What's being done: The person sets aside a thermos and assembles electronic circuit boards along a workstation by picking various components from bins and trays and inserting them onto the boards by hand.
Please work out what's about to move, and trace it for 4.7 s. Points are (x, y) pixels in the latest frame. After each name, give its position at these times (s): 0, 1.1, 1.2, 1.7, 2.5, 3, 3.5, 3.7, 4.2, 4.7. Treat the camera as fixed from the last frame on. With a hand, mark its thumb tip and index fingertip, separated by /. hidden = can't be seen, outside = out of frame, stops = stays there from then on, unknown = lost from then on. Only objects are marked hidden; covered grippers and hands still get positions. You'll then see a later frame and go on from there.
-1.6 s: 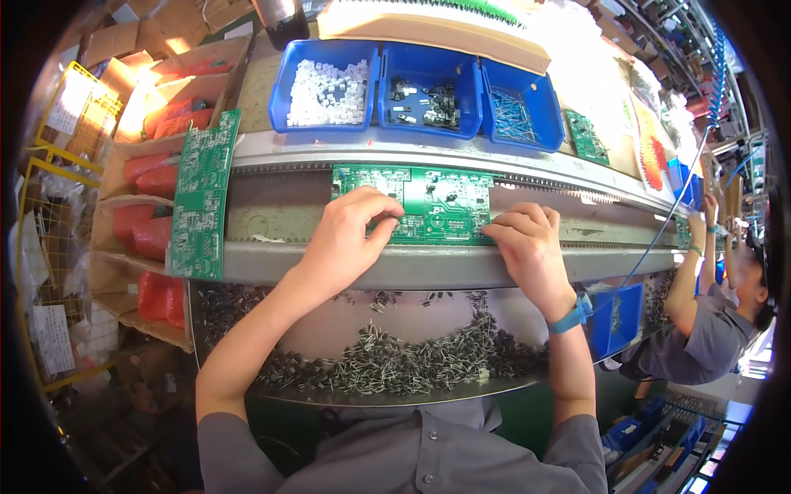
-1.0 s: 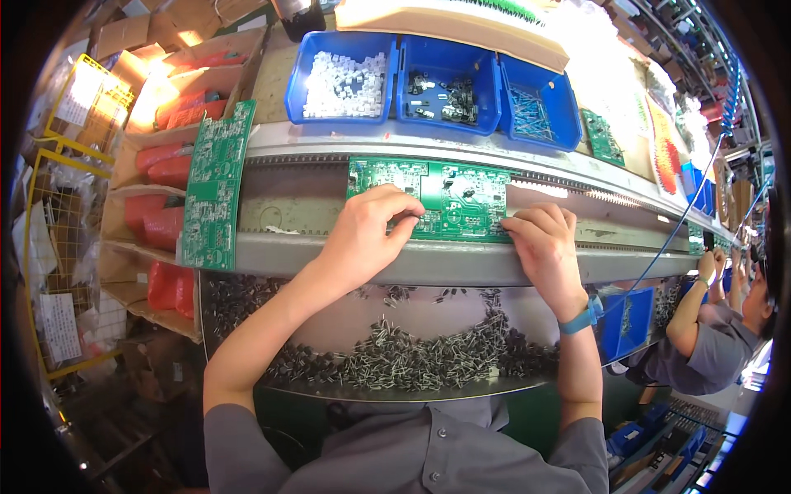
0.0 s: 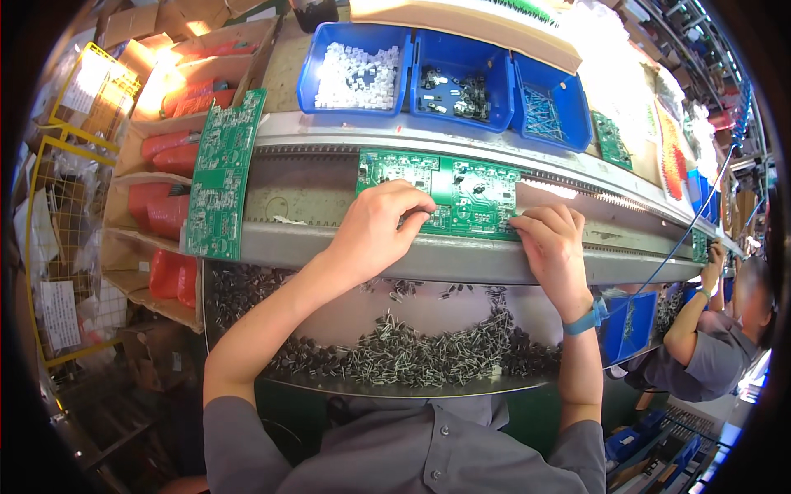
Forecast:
left hand: (422, 214)/(428, 206) (337, 286)/(336, 276) (337, 283)/(337, 274) (332, 286)/(333, 280) (385, 227)/(391, 217) (387, 212)/(391, 207) (386, 212)/(391, 206) (388, 214)/(393, 208) (394, 219)/(401, 214) (391, 225)/(397, 218)
right hand: (525, 230)/(517, 222) (392, 292)/(389, 288) (389, 291)/(389, 290) (380, 298)/(379, 292) (374, 319)/(364, 308) (370, 321)/(361, 308) (373, 320)/(362, 306) (374, 321)/(362, 306) (377, 322)/(365, 307) (494, 231)/(491, 223)

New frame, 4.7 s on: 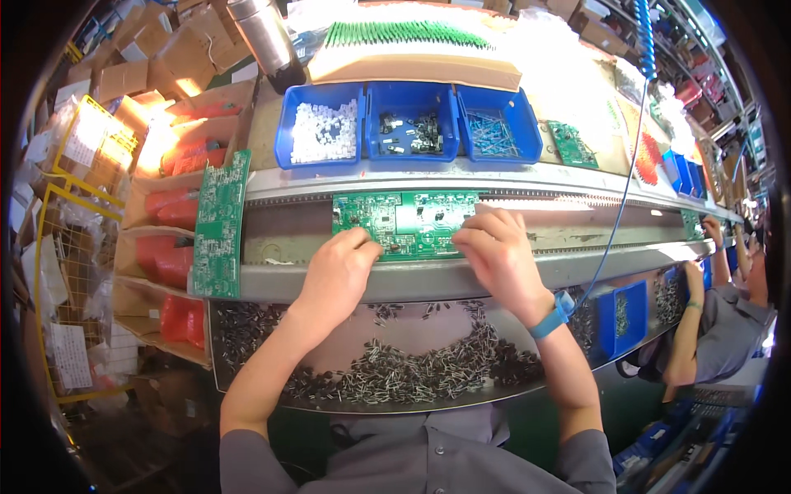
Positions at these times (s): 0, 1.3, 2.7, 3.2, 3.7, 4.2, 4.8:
green circuit board: (407, 225) (407, 225) (407, 225) (407, 225) (428, 218) (642, 223) (642, 223)
green circuit board: (220, 226) (220, 226) (220, 226) (220, 226) (225, 206) (217, 190) (400, 226)
left hand: (369, 258)/(373, 251) (369, 258)/(371, 246) (403, 248)/(395, 245) (291, 214)/(277, 194) (247, 231)/(208, 199) (238, 223)/(201, 187) (352, 282)/(385, 220)
right hand: (460, 250)/(454, 243) (476, 252)/(472, 246) (503, 225)/(497, 219) (452, 267)/(431, 254) (363, 264)/(359, 251) (533, 226)/(533, 226) (491, 227)/(493, 218)

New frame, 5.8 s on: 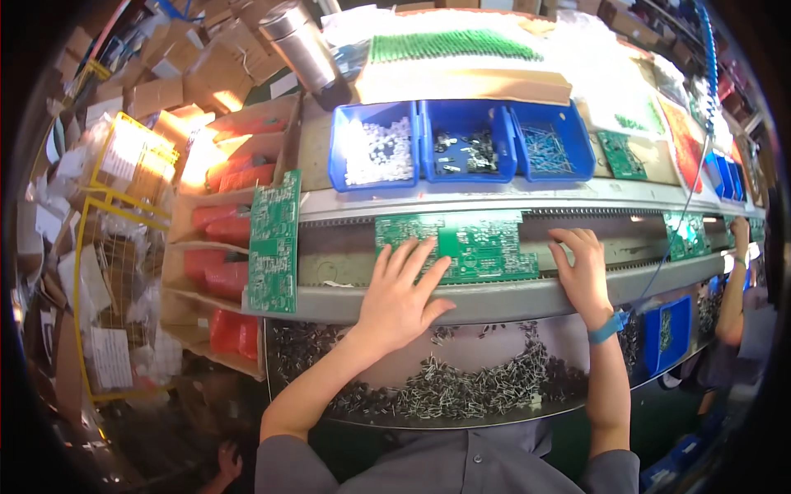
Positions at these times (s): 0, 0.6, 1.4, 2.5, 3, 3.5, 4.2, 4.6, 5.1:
left hand: (450, 304)/(446, 259) (471, 298)/(461, 259) (495, 282)/(476, 249) (461, 301)/(453, 264) (410, 279)/(394, 247) (415, 305)/(407, 289) (459, 317)/(456, 305) (456, 319)/(455, 307) (379, 231)/(381, 225)
right hand: (553, 245)/(552, 234) (377, 159)/(369, 154) (413, 137)/(409, 134) (388, 155)/(388, 156) (356, 175)/(359, 174) (427, 308)/(431, 297) (472, 325)/(462, 301) (473, 326)/(463, 304) (498, 275)/(493, 267)

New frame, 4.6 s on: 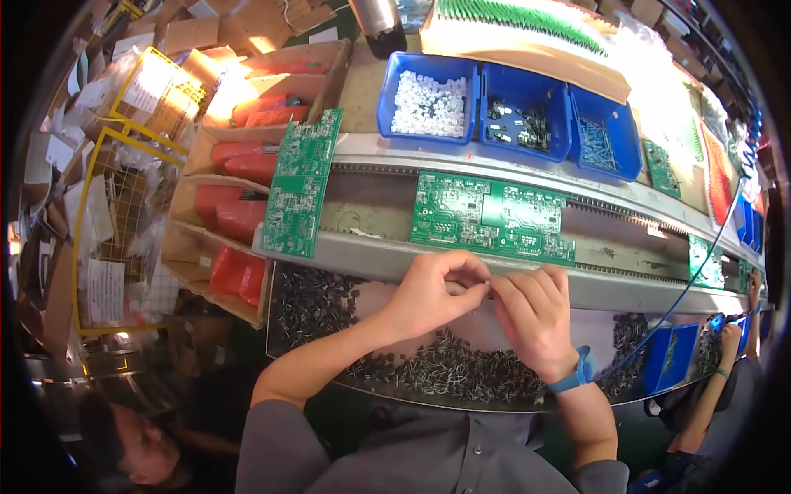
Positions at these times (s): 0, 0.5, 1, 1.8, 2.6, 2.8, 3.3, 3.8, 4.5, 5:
left hand: (486, 292)/(486, 279) (418, 186)/(422, 180) (417, 185)/(419, 181) (472, 289)/(475, 245) (478, 291)/(481, 250) (477, 290)/(479, 250) (477, 291)/(480, 251) (475, 293)/(480, 253) (477, 289)/(481, 252) (491, 231)/(490, 188)
right hand: (502, 302)/(498, 276) (533, 255)/(531, 245) (531, 258)/(527, 248) (537, 224)/(535, 214) (519, 205)/(515, 195) (519, 206)/(514, 196) (520, 215)/(514, 201) (541, 136)/(537, 132) (518, 130)/(517, 122) (508, 215)/(500, 210)

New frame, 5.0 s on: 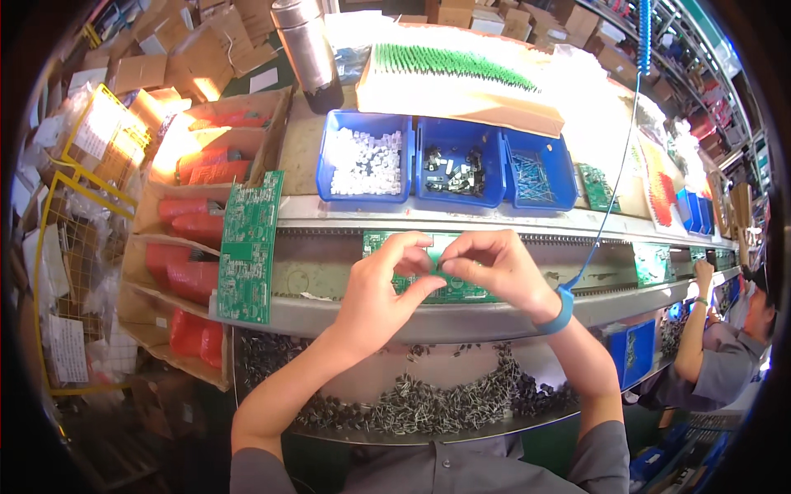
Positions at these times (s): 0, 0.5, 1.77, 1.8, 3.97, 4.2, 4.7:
left hand: (432, 282)/(426, 242) (403, 271)/(399, 266) (360, 246)/(364, 239) (360, 247)/(364, 240) (430, 335)/(437, 291) (439, 335)/(443, 290) (445, 343)/(448, 299)
right hand: (446, 265)/(439, 261) (452, 176)/(451, 171) (476, 191)/(467, 182) (479, 198)/(470, 188) (465, 267)/(462, 253) (469, 250)/(467, 239) (470, 250)/(468, 239)

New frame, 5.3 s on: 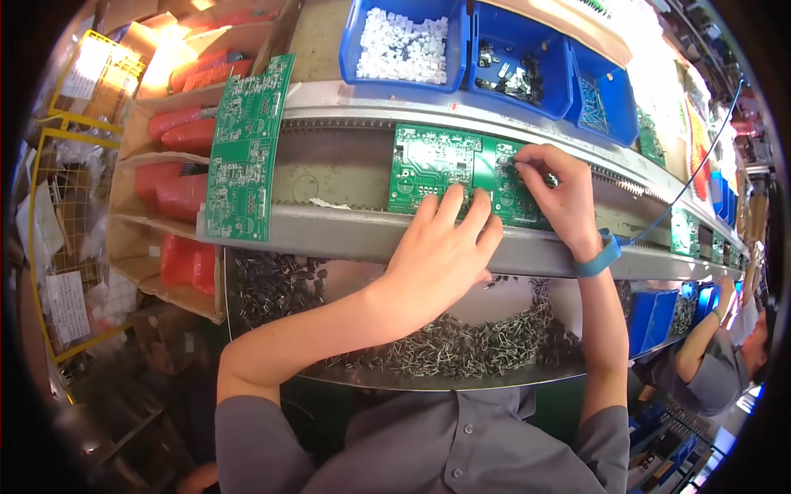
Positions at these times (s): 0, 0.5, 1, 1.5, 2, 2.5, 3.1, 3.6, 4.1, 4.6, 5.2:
left hand: (481, 273)/(492, 219) (476, 272)/(488, 219) (475, 269)/(488, 217) (469, 272)/(484, 221) (465, 276)/(482, 221) (478, 257)/(485, 204) (439, 170)/(443, 152) (392, 129)/(400, 115) (401, 133)/(403, 125) stops
right hand: (520, 167)/(517, 157) (516, 165)/(513, 156) (508, 166)/(505, 158) (579, 108)/(576, 97) (590, 97)/(587, 93) (578, 135)/(572, 131) (546, 175)/(542, 157) (532, 168)/(525, 148) (529, 160)/(523, 147) stops

